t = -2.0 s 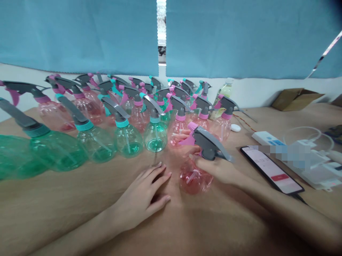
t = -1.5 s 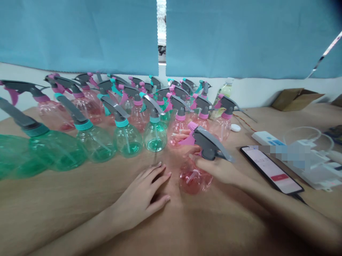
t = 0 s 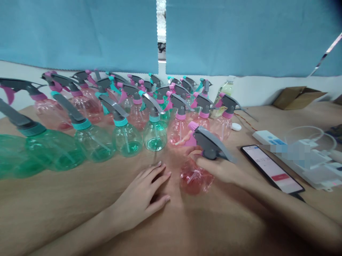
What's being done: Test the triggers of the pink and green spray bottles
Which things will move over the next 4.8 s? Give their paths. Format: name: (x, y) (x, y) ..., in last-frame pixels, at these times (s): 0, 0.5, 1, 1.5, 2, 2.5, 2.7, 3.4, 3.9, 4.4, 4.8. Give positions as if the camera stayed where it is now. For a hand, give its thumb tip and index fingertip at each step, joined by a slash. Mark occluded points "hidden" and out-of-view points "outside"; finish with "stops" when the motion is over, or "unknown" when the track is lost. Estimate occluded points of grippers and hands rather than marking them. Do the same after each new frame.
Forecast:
right hand: (196, 159)/(195, 161) (193, 156)/(187, 152) (192, 157)/(183, 145) (191, 156)/(182, 147) (193, 157)/(187, 144) (192, 156)/(190, 155) stops

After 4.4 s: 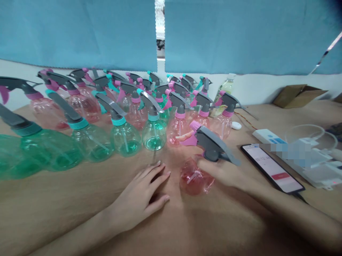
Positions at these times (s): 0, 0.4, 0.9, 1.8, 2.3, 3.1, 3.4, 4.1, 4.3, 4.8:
right hand: (197, 157)/(201, 160) (193, 156)/(185, 150) (193, 156)/(182, 141) (191, 155)/(182, 145) (192, 155)/(189, 154) unknown

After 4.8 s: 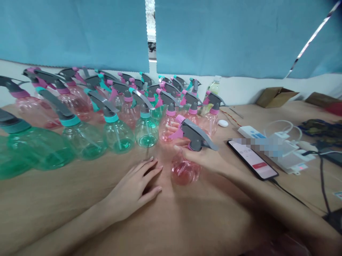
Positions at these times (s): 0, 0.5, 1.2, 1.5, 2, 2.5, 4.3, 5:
pink spray bottle: (189, 158) (187, 158) (215, 155) (241, 124) (222, 118) (223, 119) hidden (227, 124)
left hand: (160, 188)/(162, 168) (160, 188)/(162, 168) (170, 181)/(172, 167) (195, 173)/(199, 162) (205, 164)/(210, 154) (203, 170)/(208, 159) unknown
right hand: (175, 148)/(171, 141) (180, 172)/(181, 147) (221, 168)/(224, 147) (244, 129)/(246, 118) (224, 120)/(227, 113) (225, 122)/(228, 113) outside (23, 188)/(28, 178)

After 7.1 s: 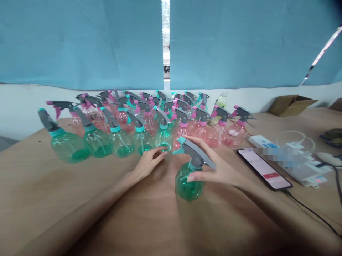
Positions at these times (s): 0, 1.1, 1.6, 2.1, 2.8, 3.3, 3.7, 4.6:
green spray bottle: (191, 175) (206, 166) (198, 162) stops
left hand: (167, 153)/(169, 150) (187, 181)/(187, 164) (182, 180)/(185, 170) stops
right hand: (188, 182)/(184, 139) (203, 153)/(197, 148) (192, 152)/(186, 149) (190, 156)/(184, 141) (195, 156)/(190, 145) unknown

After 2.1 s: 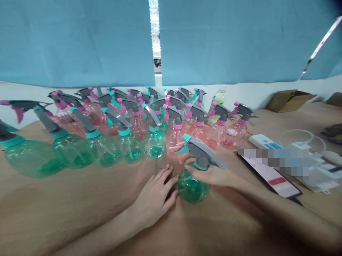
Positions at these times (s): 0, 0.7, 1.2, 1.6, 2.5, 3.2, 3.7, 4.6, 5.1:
left hand: (176, 192)/(180, 179) (177, 191)/(181, 180) (176, 192)/(180, 179) (175, 191)/(180, 180) (175, 193)/(179, 179) (164, 194)/(169, 178) stops
right hand: (185, 167)/(178, 148) (191, 168)/(184, 154) unknown

